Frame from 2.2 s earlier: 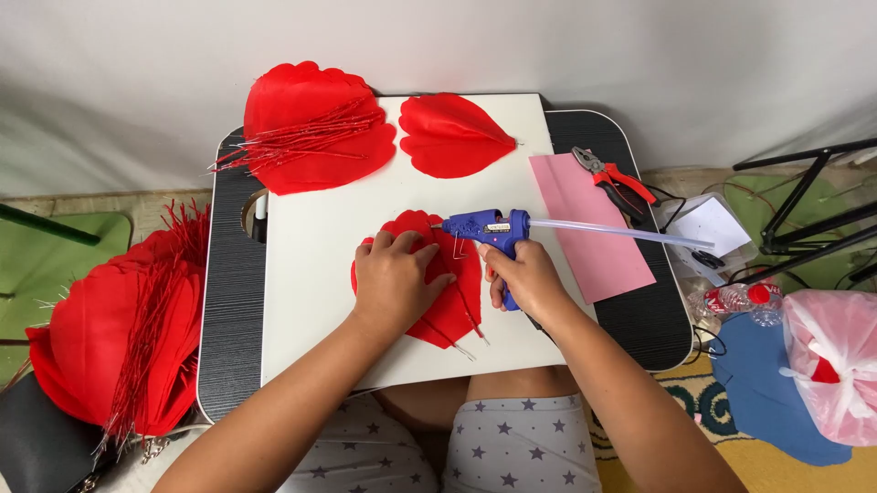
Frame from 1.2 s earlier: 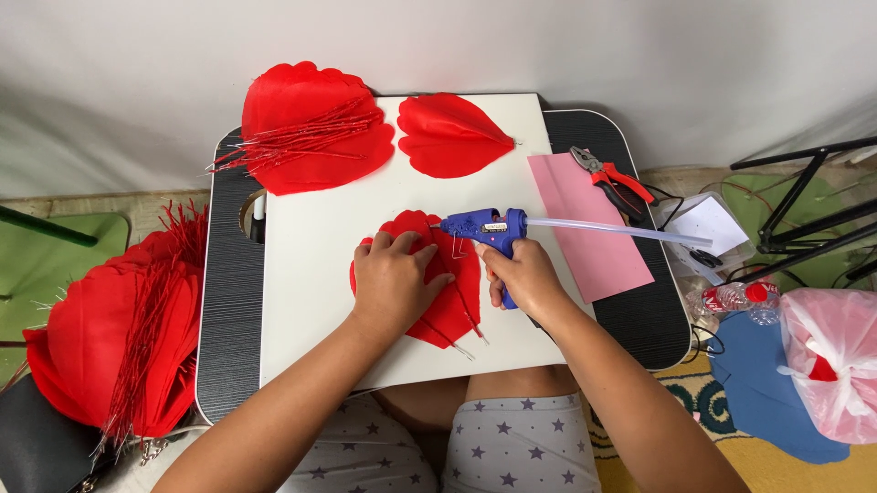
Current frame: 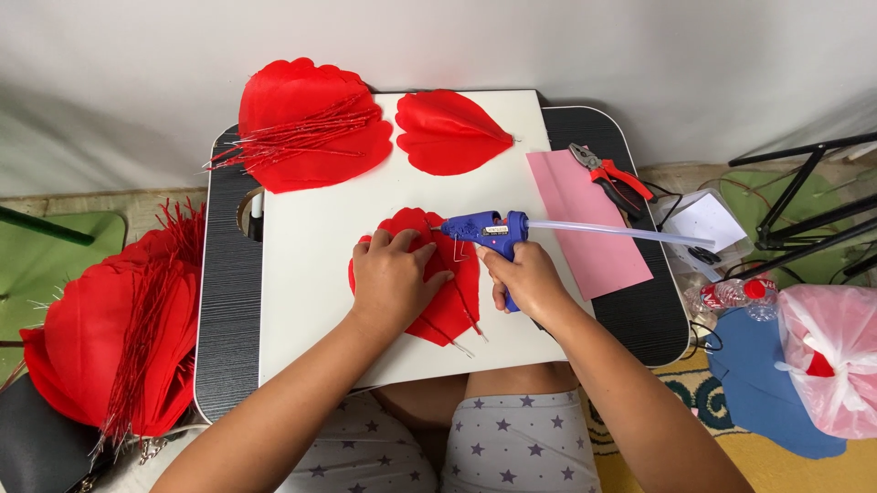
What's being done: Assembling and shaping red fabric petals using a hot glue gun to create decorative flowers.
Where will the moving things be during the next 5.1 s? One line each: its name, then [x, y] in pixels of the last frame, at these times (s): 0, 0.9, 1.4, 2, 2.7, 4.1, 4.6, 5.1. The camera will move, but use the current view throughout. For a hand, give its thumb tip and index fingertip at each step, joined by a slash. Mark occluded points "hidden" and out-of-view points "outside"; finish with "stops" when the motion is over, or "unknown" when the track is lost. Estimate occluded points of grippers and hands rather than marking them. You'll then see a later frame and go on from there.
blue hot glue gun: [496, 233] [500, 242] [505, 248] [509, 254] [511, 259] [516, 264] stops
right hand: [480, 256]/[491, 281] [487, 269]/[500, 292] [491, 275]/[503, 297] [495, 282]/[506, 304] [499, 286]/[510, 309] [500, 292]/[514, 315] [504, 299]/[519, 322] [504, 292]/[511, 311]

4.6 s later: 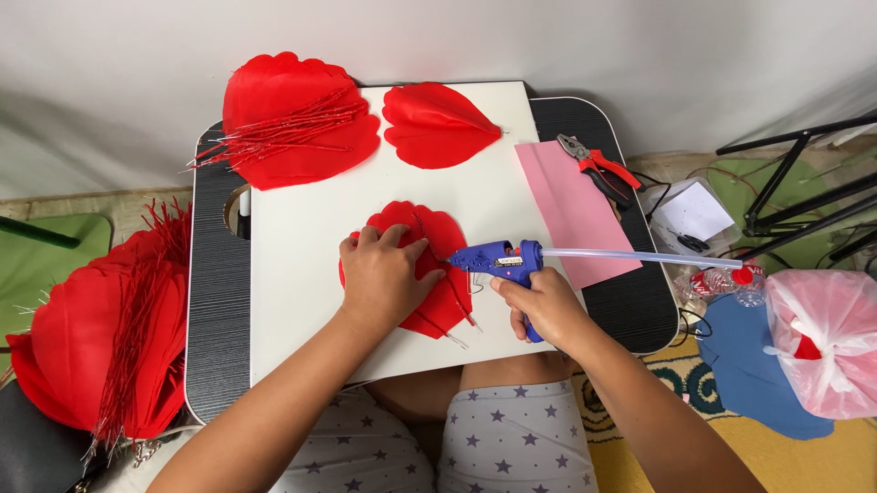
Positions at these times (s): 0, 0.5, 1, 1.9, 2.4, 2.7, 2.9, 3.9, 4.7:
blue hot glue gun: [510, 262] [510, 256] [511, 257] [508, 263] [512, 268] [517, 274] [519, 277] [525, 288] [525, 288]
right hand: [494, 290]/[509, 313] [494, 283]/[501, 302] [494, 282]/[499, 305] [495, 293]/[506, 313] [498, 298]/[513, 319] [502, 304]/[520, 326] [502, 310]/[522, 329] [510, 318]/[533, 337] [512, 320]/[530, 342]

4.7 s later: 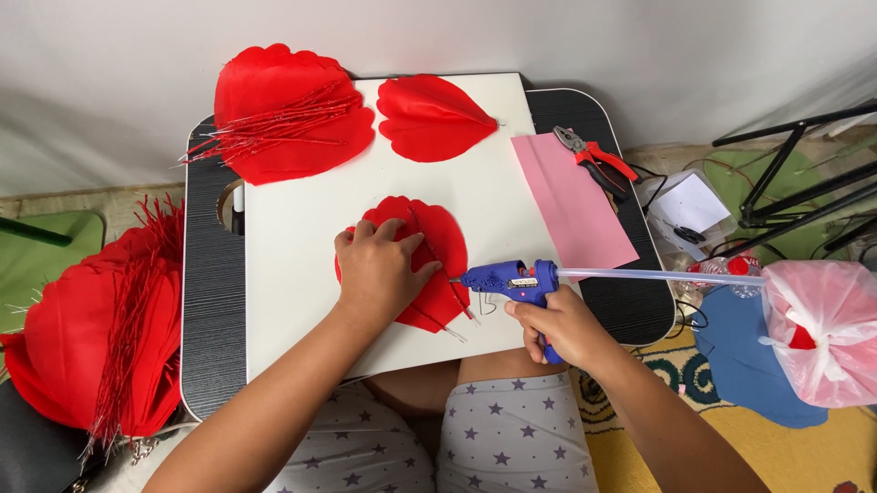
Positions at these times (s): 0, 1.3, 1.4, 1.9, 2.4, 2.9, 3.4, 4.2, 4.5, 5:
blue hot glue gun: [522, 281] [532, 297] [531, 298] [533, 305] [529, 293] [531, 300] [536, 306] [539, 312] [539, 312] [553, 310]
right hand: [509, 313]/[528, 334] [515, 324]/[541, 350] [515, 326]/[541, 353] [517, 334]/[537, 365] [513, 323]/[523, 348] [514, 331]/[538, 366] [518, 334]/[546, 366] [525, 340]/[540, 369] [525, 341]/[535, 365] [541, 340]/[546, 365]

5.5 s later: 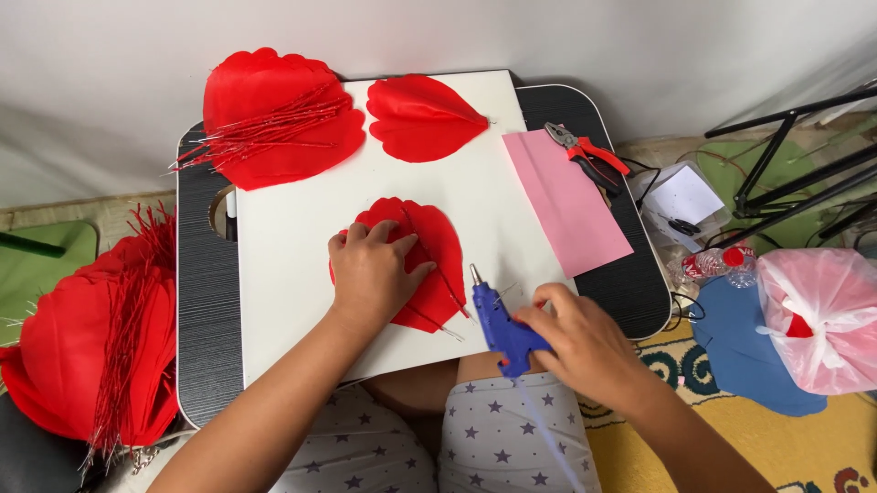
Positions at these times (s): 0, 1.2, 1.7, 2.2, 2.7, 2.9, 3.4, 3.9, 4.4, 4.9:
blue hot glue gun: [503, 330] [572, 223] stops
left hand: [423, 267]/[413, 242] [388, 241]/[391, 231] [397, 251]/[403, 236] [401, 251]/[409, 240] [398, 251]/[412, 242] [398, 252]/[412, 242] [394, 255]/[412, 242] [394, 255]/[412, 242] [394, 255]/[411, 243] [388, 253]/[407, 225]
right hand: [542, 345]/[521, 315] [483, 293]/[482, 287] [456, 316]/[462, 310] [461, 317]/[454, 303] [463, 309]/[456, 294] [467, 302]/[458, 290] [473, 306]/[458, 289] [480, 315]/[465, 301] [469, 287]/[452, 272] [467, 292]/[451, 274]

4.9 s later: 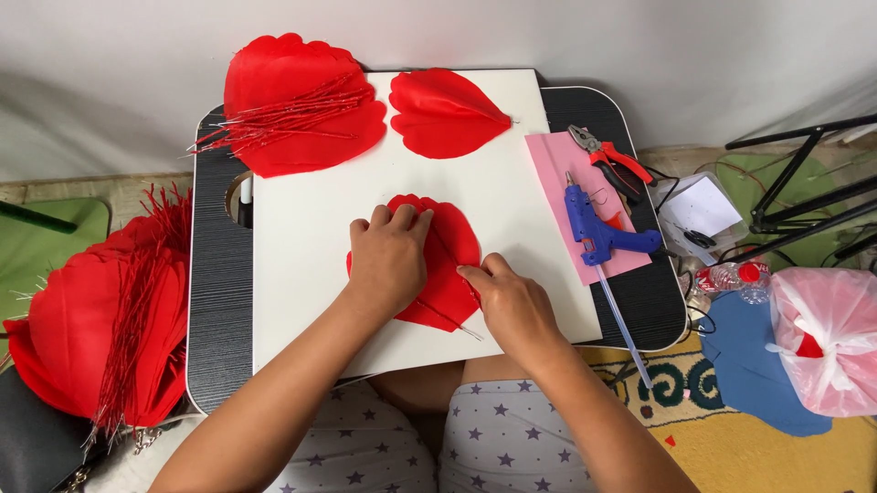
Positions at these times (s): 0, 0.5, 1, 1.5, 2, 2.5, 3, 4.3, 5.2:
left hand: [406, 251]/[425, 224] [403, 245]/[424, 220] [403, 247]/[425, 221] [396, 237]/[420, 216] [393, 231]/[419, 212] [396, 231]/[422, 217] [420, 232]/[426, 214] [420, 236]/[437, 238] [442, 261]/[448, 267]
right hand: [483, 295]/[468, 275] [485, 298]/[468, 277] [481, 281]/[460, 261] [474, 280]/[458, 259] [476, 282]/[459, 259] [493, 269]/[473, 249] [467, 250]/[456, 231] [464, 244]/[452, 217] [486, 303]/[481, 279]

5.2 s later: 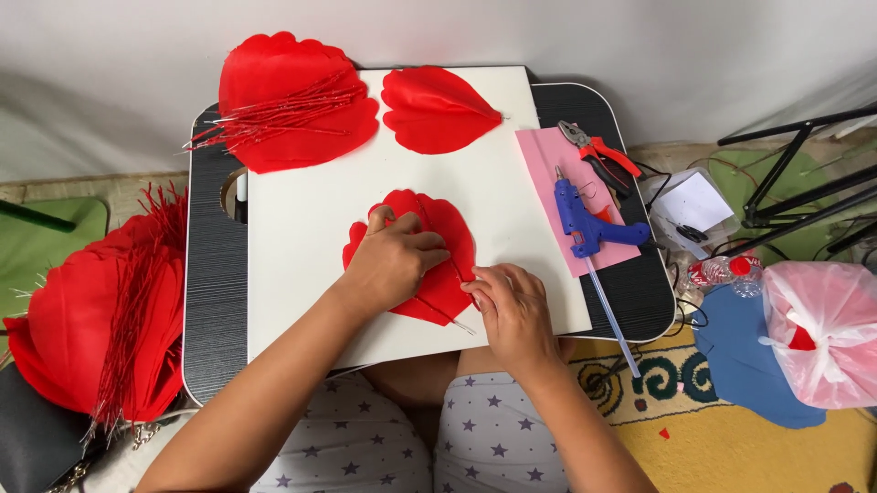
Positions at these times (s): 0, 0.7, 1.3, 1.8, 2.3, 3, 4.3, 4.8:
left hand: [432, 252]/[439, 258] [435, 253]/[434, 260] [410, 248]/[432, 253] [382, 207]/[390, 194] [363, 181]/[362, 183] [369, 223]/[360, 212] [368, 215]/[365, 211] [402, 228]/[409, 213]
right hand: [475, 292]/[470, 269] [478, 294]/[471, 254] [556, 306]/[573, 313] [645, 358]/[616, 375] unknown

